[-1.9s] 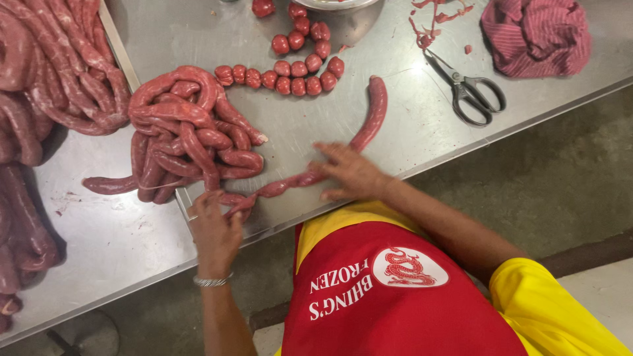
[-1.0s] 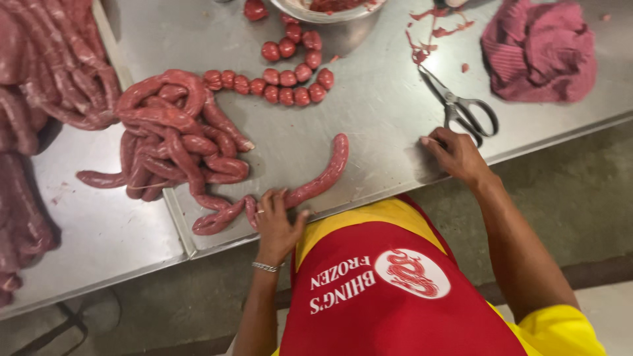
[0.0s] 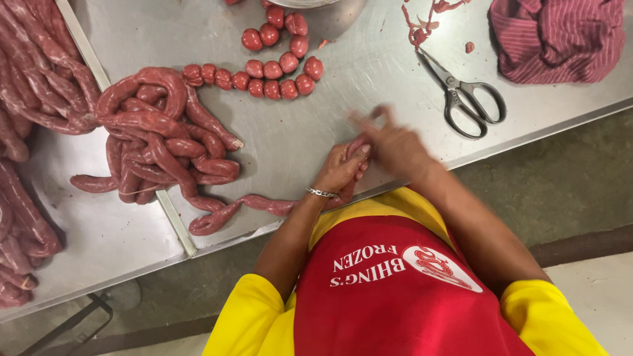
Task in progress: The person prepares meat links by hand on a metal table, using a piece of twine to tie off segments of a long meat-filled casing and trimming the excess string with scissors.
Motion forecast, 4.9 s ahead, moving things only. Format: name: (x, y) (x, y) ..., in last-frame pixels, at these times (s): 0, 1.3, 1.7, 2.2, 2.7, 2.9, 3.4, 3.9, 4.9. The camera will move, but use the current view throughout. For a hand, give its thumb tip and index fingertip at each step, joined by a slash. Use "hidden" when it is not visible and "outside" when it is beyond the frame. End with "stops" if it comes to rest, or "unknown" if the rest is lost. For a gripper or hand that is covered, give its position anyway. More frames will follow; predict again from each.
long meat-filled sausage casing: (341, 190) (337, 186) (341, 182) (341, 185) (335, 181) (338, 176) (336, 178) (328, 175) (337, 171)
thin white twine: hidden hidden (378, 176) (477, 214) (402, 182) (368, 167) (491, 225) (535, 129) (530, 188)
left hand: (367, 149)/(371, 156) (359, 153)/(363, 161) (357, 143)/(359, 164) (348, 145)/(355, 158) (351, 153)/(353, 164) (347, 147)/(349, 167) (341, 145)/(351, 157) (339, 162)/(343, 164) (325, 146)/(347, 154)
right hand: (376, 151)/(356, 116) (466, 125)/(453, 90) (421, 190)/(415, 182) (488, 236)/(478, 233) (377, 130)/(378, 120) (384, 181)/(374, 146) (498, 245)/(488, 238) (439, 116)/(437, 111) (495, 213)/(494, 216)

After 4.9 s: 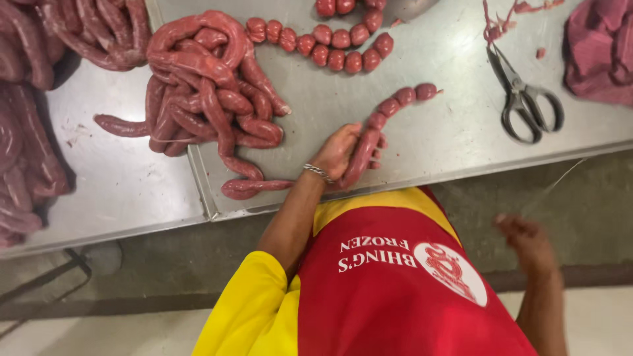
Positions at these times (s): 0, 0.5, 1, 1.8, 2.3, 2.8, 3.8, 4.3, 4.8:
long meat-filled sausage casing: (363, 154) (351, 141) (366, 145) (341, 142) (347, 143) (346, 138) (344, 136) (346, 142) (347, 130)
thin white twine: (539, 200) (530, 210) (521, 222) (522, 216) (523, 210) (505, 218) (478, 229) (367, 166) (420, 198)
left hand: (356, 127)/(375, 139) (360, 139)/(361, 153) (368, 144)/(371, 155) (345, 149)/(351, 153) (349, 152)/(351, 162) (340, 151)/(343, 161) (342, 140)/(345, 149) (348, 160)/(352, 164) (351, 139)/(359, 147)
right hand: (500, 220)/(497, 224) (368, 180)/(339, 152) (494, 232)/(490, 231) (354, 170)/(321, 149) (516, 199)/(502, 201) (551, 155)/(542, 157) (499, 225)/(494, 235) (393, 110)/(396, 105) (423, 206)/(408, 184)

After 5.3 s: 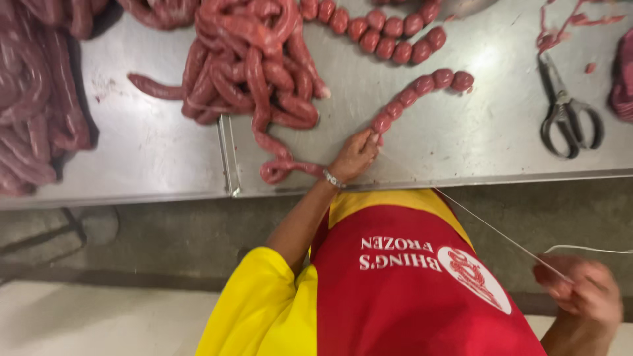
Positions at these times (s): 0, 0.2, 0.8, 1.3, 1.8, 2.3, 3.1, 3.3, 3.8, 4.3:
long meat-filled sausage casing: (380, 126) (381, 127) (377, 127) (388, 116) (385, 111) (362, 141) (410, 144) (411, 149) (400, 134) (399, 149)
thin white twine: (504, 237) (564, 235) (563, 229) (560, 220) (513, 239) (435, 182) (435, 182) (435, 182) (435, 182) hidden
black-handled scissors: (563, 104) (563, 104) (563, 104) (563, 104) (563, 104) (580, 112) (534, 146) hidden hidden hidden
left hand: (377, 137)/(378, 147) (377, 137)/(380, 149) (371, 132)/(385, 141) (388, 132)/(387, 138) (381, 118)/(382, 132) (356, 167)/(346, 156) (391, 170)/(376, 140) (312, 177)/(315, 155) (275, 177)/(273, 168) (296, 188)/(284, 182)
right hand: (525, 259)/(517, 245) (537, 243)/(537, 245) (414, 153)/(409, 102) (558, 234)/(538, 228) (512, 253)/(512, 263) (521, 141)/(548, 120) (518, 152)/(530, 127) (434, 147)/(421, 119) (523, 93)/(527, 75) (292, 195)/(274, 148)

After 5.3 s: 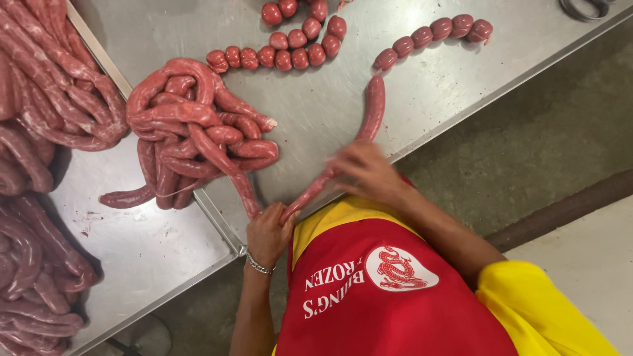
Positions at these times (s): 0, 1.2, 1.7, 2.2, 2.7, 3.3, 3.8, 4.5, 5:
long meat-filled sausage casing: (370, 124) (361, 123) (351, 117) (349, 113) (359, 116) (361, 108) (358, 100) (348, 109) (344, 108)
thin white twine: hidden hidden (503, 92) (528, 143) (534, 137) (544, 127) (586, 119) (493, 136) (475, 211)
left hand: (298, 216)/(285, 219) (364, 129)/(362, 140) (355, 120)/(357, 139) (340, 113)/(353, 129) (352, 135)/(355, 141) (348, 127)/(355, 141) (324, 135)/(341, 129) (341, 132)/(346, 149) (328, 128)/(340, 137)
right hand: (344, 185)/(336, 166) (473, 79)/(493, 28) (459, 179)/(446, 176) (485, 211)/(482, 216) (405, 82)/(403, 70) (508, 205)/(499, 200) (569, 139)/(551, 144) (471, 195)/(459, 189) (500, 211)/(500, 214)

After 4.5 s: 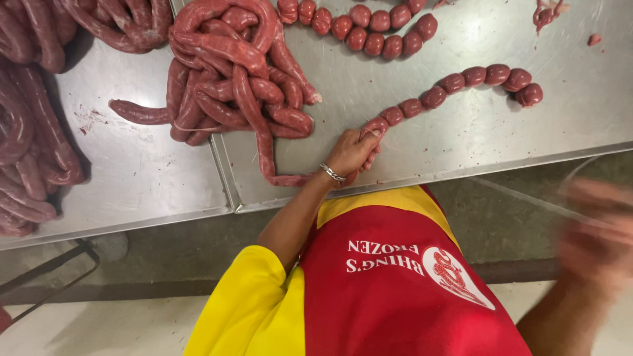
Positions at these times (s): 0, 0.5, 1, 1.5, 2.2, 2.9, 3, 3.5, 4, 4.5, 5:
long meat-filled sausage casing: (393, 116) (390, 113) (372, 116) (388, 100) (387, 102) (369, 104) (373, 106) (378, 89) (364, 92) (357, 108) (364, 91)
thin white twine: (539, 203) (468, 252) (562, 146) (562, 201) (549, 167) (547, 196) (477, 198) (486, 207) (491, 205) (496, 202) (484, 199)
left hand: (376, 135)/(375, 154) (366, 127)/(375, 140) (359, 135)/(362, 147) (361, 131)/(362, 148) (353, 162)/(362, 144) (352, 140)/(352, 161) (352, 142)/(355, 159) (339, 135)/(357, 142) (340, 148)/(339, 164) (341, 150)/(348, 162) (325, 148)/(325, 157)
right hand: (481, 242)/(471, 232) (489, 259)/(486, 261) (418, 106)/(430, 72) (495, 242)/(486, 231) (595, 150)/(599, 145) (487, 237)/(481, 232) (499, 243)/(494, 240) (523, 229)/(518, 224) (343, 143)/(333, 131) (497, 237)/(489, 229) (543, 220)/(536, 220)

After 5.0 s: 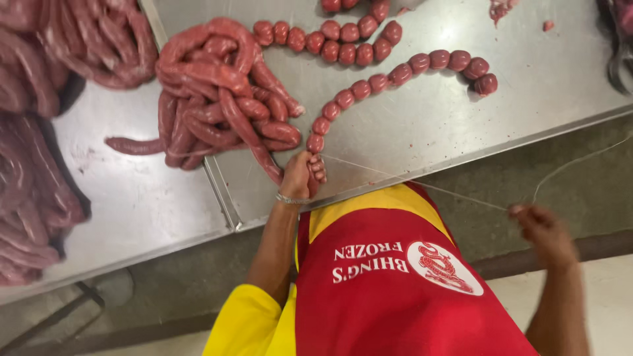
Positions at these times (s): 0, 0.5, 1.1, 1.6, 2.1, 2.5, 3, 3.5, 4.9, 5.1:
long meat-filled sausage casing: (345, 99) (343, 101) (329, 107) (344, 102) (345, 108) (330, 103) (333, 82) (349, 82) (340, 106) (341, 111)
thin white twine: (465, 197) (449, 206) (428, 219) (515, 191) (509, 191) (500, 192) (475, 224) (502, 194) (323, 165) hidden
black-handled scissors: (622, 59) (622, 59) (622, 59) (622, 59) (622, 59) (622, 59) (622, 59) (622, 59) (359, 186) (368, 186)
left hand: (311, 154)/(311, 162) (317, 158)/(318, 167) (315, 153)/(312, 161) (323, 164)/(330, 175) (324, 165)/(329, 176) (325, 143)/(332, 150) (312, 143)/(318, 153) (319, 150)/(326, 143) (315, 167)/(326, 165) (315, 168)/(324, 175)
right hand: (520, 213)/(514, 213) (334, 148)/(325, 134) (491, 233)/(484, 230) (587, 172)/(577, 170) (339, 187)/(313, 153) (431, 206)/(416, 187) (508, 238)/(513, 234) (612, 163)/(624, 162) (379, 202)/(385, 193) (386, 198)/(396, 194)

